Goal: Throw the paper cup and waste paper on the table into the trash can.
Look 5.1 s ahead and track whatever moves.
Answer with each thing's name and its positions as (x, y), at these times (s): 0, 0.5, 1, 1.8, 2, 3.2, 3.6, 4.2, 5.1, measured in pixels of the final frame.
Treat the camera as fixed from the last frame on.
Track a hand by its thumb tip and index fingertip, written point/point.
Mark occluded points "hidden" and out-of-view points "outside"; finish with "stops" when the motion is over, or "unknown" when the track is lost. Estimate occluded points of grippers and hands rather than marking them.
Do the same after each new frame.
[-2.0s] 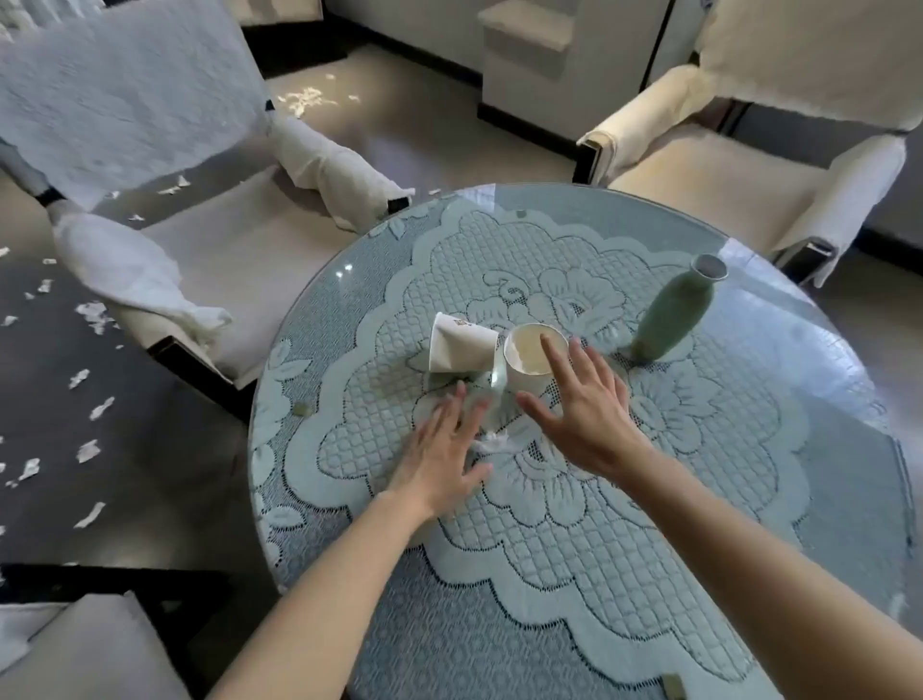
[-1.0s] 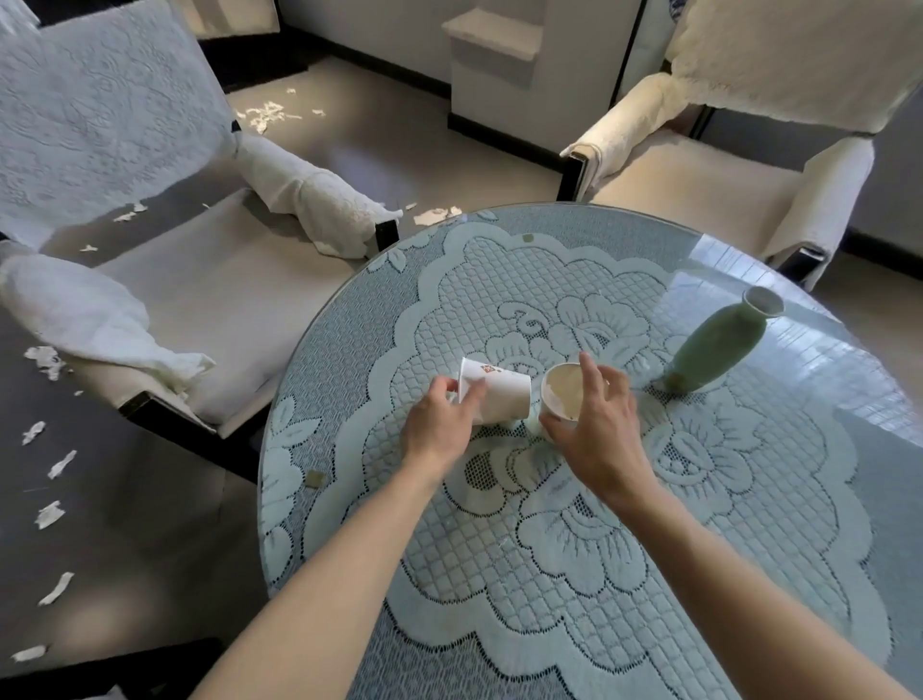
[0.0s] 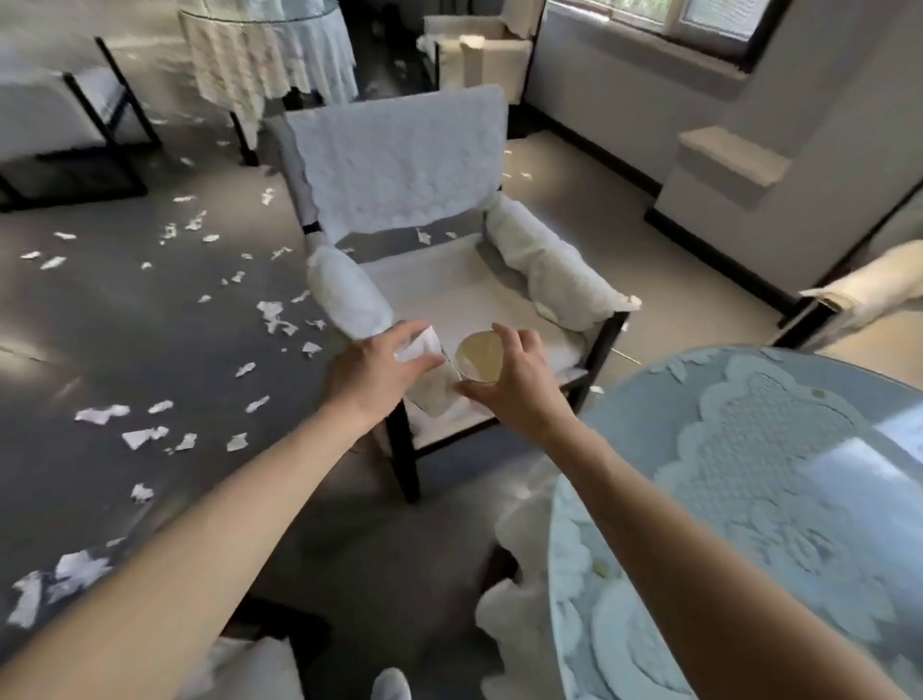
white paper cup: (428, 372) (251, 227) (228, 85) (282, 24) outside outside outside outside outside
white paper cup: (480, 364) (322, 217) (293, 76) (324, 29) (346, 5) outside outside outside outside
left hand: (445, 351)/(427, 317) (259, 211)/(252, 185) (235, 83)/(229, 59) (287, 26)/(291, 8) outside outside outside outside outside
right hand: (452, 385)/(493, 323) (295, 223)/(331, 184) (270, 73)/(301, 51) (309, 20)/(335, 16) outside outside outside outside outside

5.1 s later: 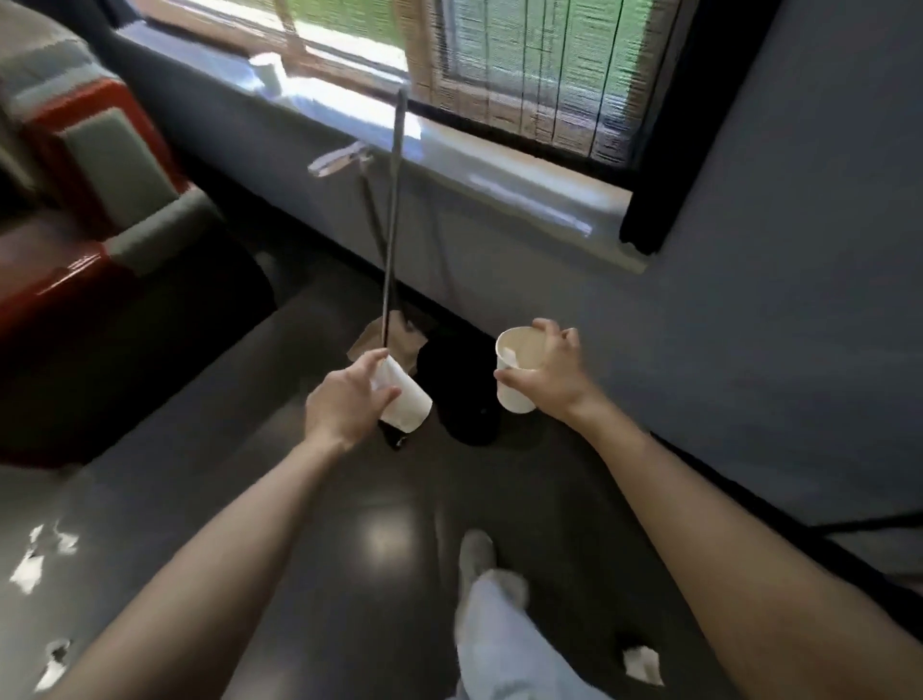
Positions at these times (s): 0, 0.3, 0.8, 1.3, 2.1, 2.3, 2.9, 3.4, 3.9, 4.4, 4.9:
white paper cup: (399, 394) (434, 338) (456, 360) hidden hidden hidden hidden hidden hidden hidden hidden
white paper cup: (519, 367) (483, 333) (469, 378) hidden hidden hidden hidden hidden hidden hidden hidden
left hand: (396, 381)/(382, 344) (429, 327)/(427, 304) (459, 368)/(460, 364) (477, 285)/(490, 262) unknown
right hand: (491, 370)/(530, 319) (465, 331)/(501, 311) (462, 379)/(496, 366) (486, 289)/(520, 284) unknown

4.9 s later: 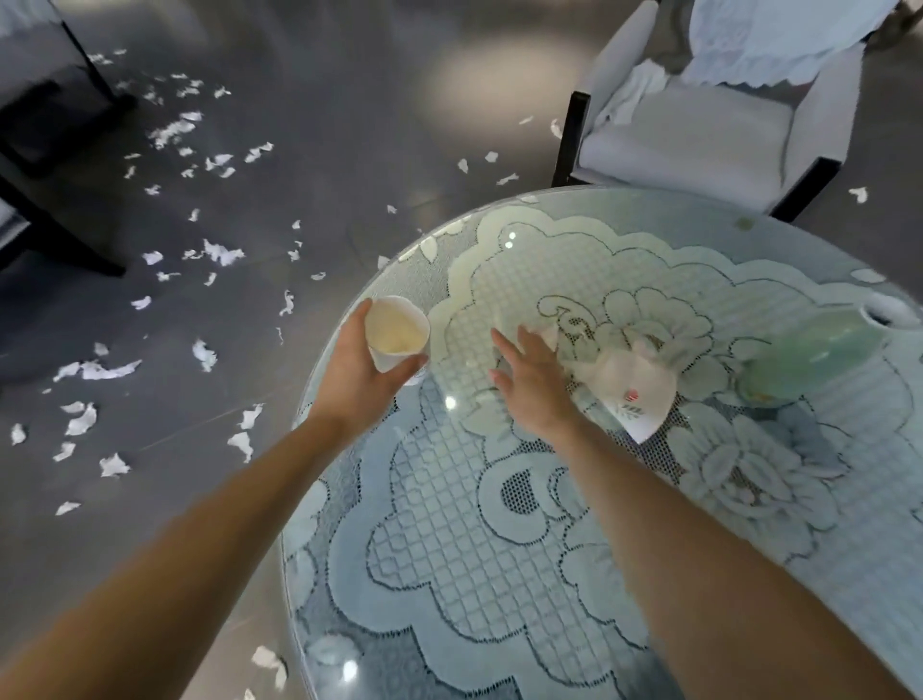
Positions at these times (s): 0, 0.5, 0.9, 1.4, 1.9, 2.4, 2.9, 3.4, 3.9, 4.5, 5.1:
white paper cup: (397, 335) (469, 342) (527, 345) (513, 330) (489, 332) (533, 318) (811, 533) hidden hidden hidden hidden
crushed paper cup with red and green print: (632, 390) (632, 390) (632, 390) (632, 390) (579, 378) (647, 345) outside hidden hidden hidden hidden
white waste paper scraps: (537, 335) (601, 343) (653, 350) (653, 338) hidden hidden hidden hidden hidden hidden hidden
left hand: (423, 352)/(367, 294) (494, 363)/(456, 302) (556, 369)/(507, 303) (540, 353)/(490, 290) (519, 354)/(469, 294) (566, 347)/(517, 276) (839, 613)/(832, 476) unknown
right hand: (493, 368)/(494, 328) (598, 295)/(604, 345) (649, 326)/(665, 357) (662, 290)/(655, 280) (555, 383)/(591, 347) (612, 326)/(645, 313) outside unknown

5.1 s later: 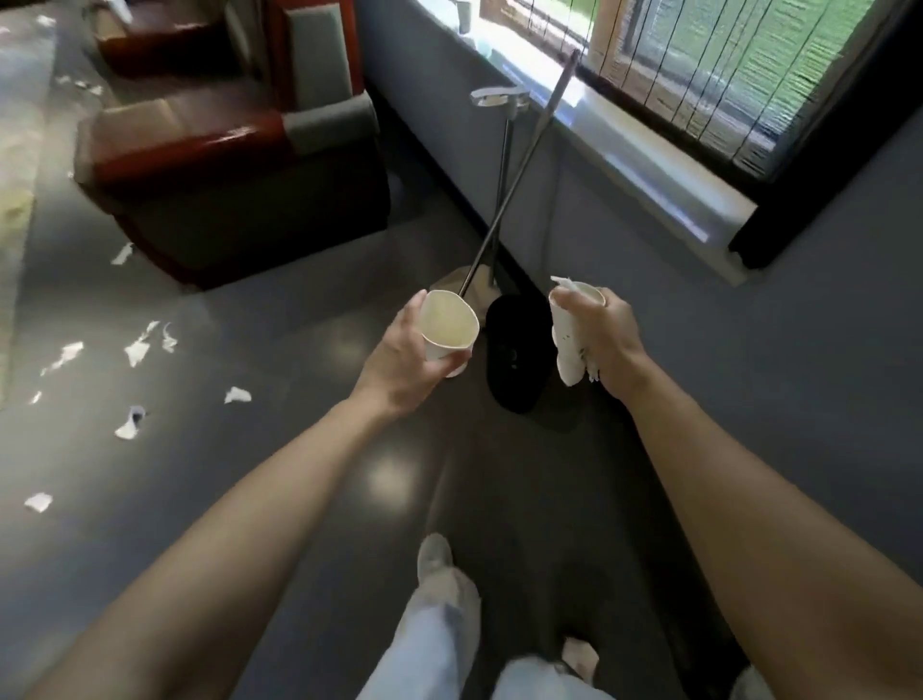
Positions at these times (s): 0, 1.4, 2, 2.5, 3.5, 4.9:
white paper cup: (447, 329) (506, 292) hidden hidden hidden hidden
crushed paper cup with red and green print: (571, 331) (524, 329) hidden hidden hidden hidden
left hand: (468, 348)/(420, 285) (505, 291)/(504, 270) (318, 127)/(298, 109) outside outside outside
right hand: (555, 293)/(556, 301) (527, 306)/(538, 314) (346, 93)/(356, 80) (15, 34)/(17, 6) outside outside

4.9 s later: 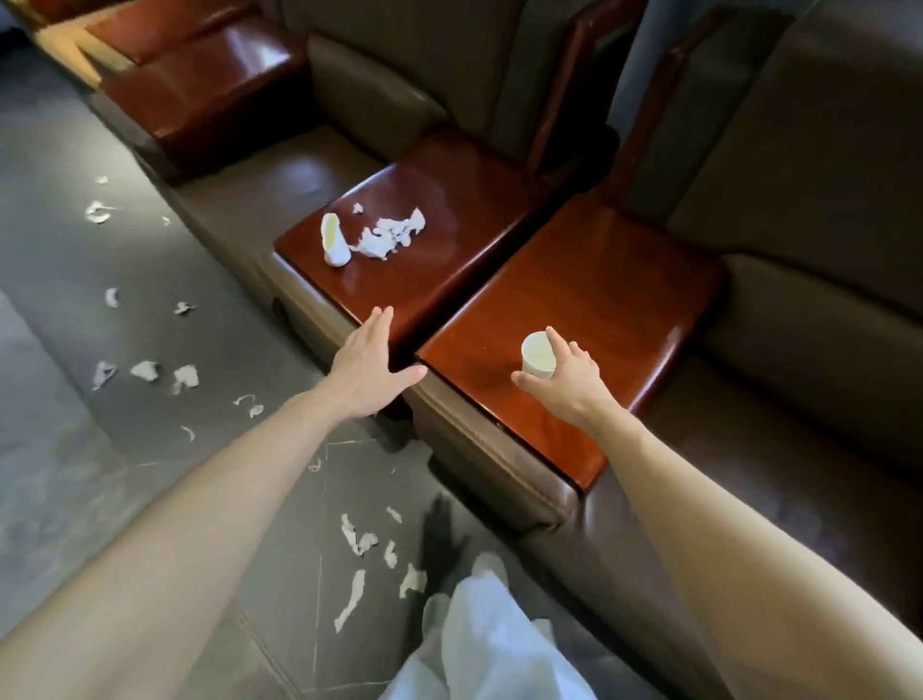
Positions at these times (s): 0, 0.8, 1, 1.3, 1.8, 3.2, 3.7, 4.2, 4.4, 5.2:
white paper cup with red and green print: (539, 357) (495, 344) (456, 283) (396, 199) (420, 170) (429, 188) (421, 192) (379, 178) (382, 186) (403, 178)
bunch of torn white paper scraps: (388, 234) (388, 234) (388, 234) (388, 234) (405, 222) (355, 222) (376, 215) (334, 251) (315, 268) (333, 254)
left hand: (425, 361)/(386, 301) (386, 267)/(353, 233) (375, 244)/(350, 212) (340, 223)/(307, 179) (398, 209)/(382, 176) (360, 208)/(355, 207) (376, 199)/(377, 201) (305, 187)/(318, 190) (326, 209)/(323, 205) (348, 207)/(351, 210)
right hand: (513, 368)/(547, 325) (481, 351)/(499, 321) (448, 276)/(471, 277) (397, 186)/(402, 193) (422, 162)/(419, 163) (430, 177)/(432, 183) (422, 180)/(426, 187) (380, 165)/(385, 173) (381, 171)/(389, 182) (401, 164)/(410, 179)

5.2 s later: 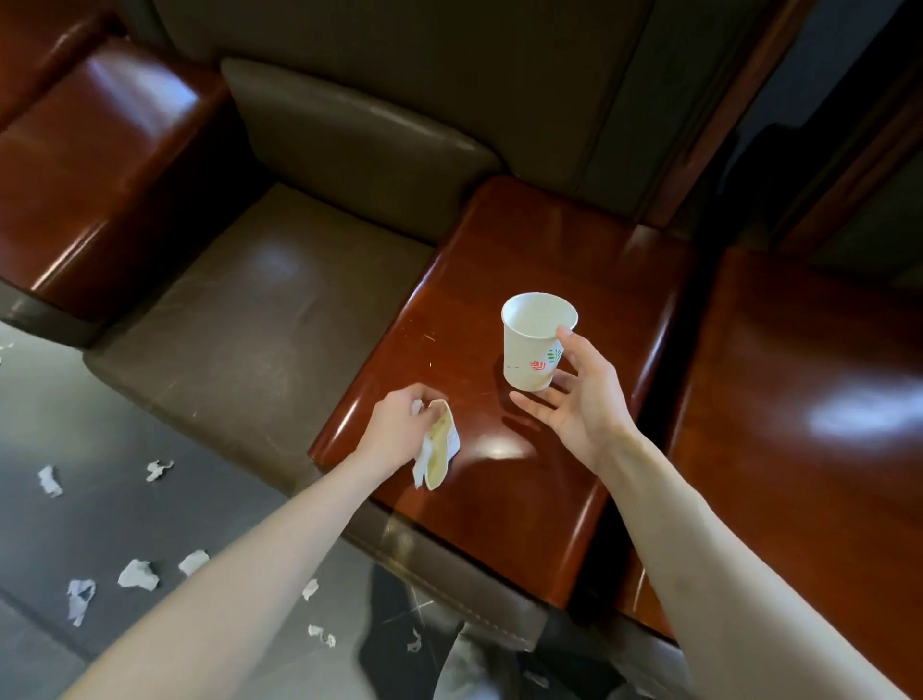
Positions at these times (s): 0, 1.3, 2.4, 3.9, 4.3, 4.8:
white paper cup with red and green print: (535, 341) hidden hidden hidden outside outside
flattened paper cup with yellowish inside: (440, 443) hidden hidden outside outside hidden
bunch of torn white paper scraps: (421, 459) hidden hidden outside outside hidden

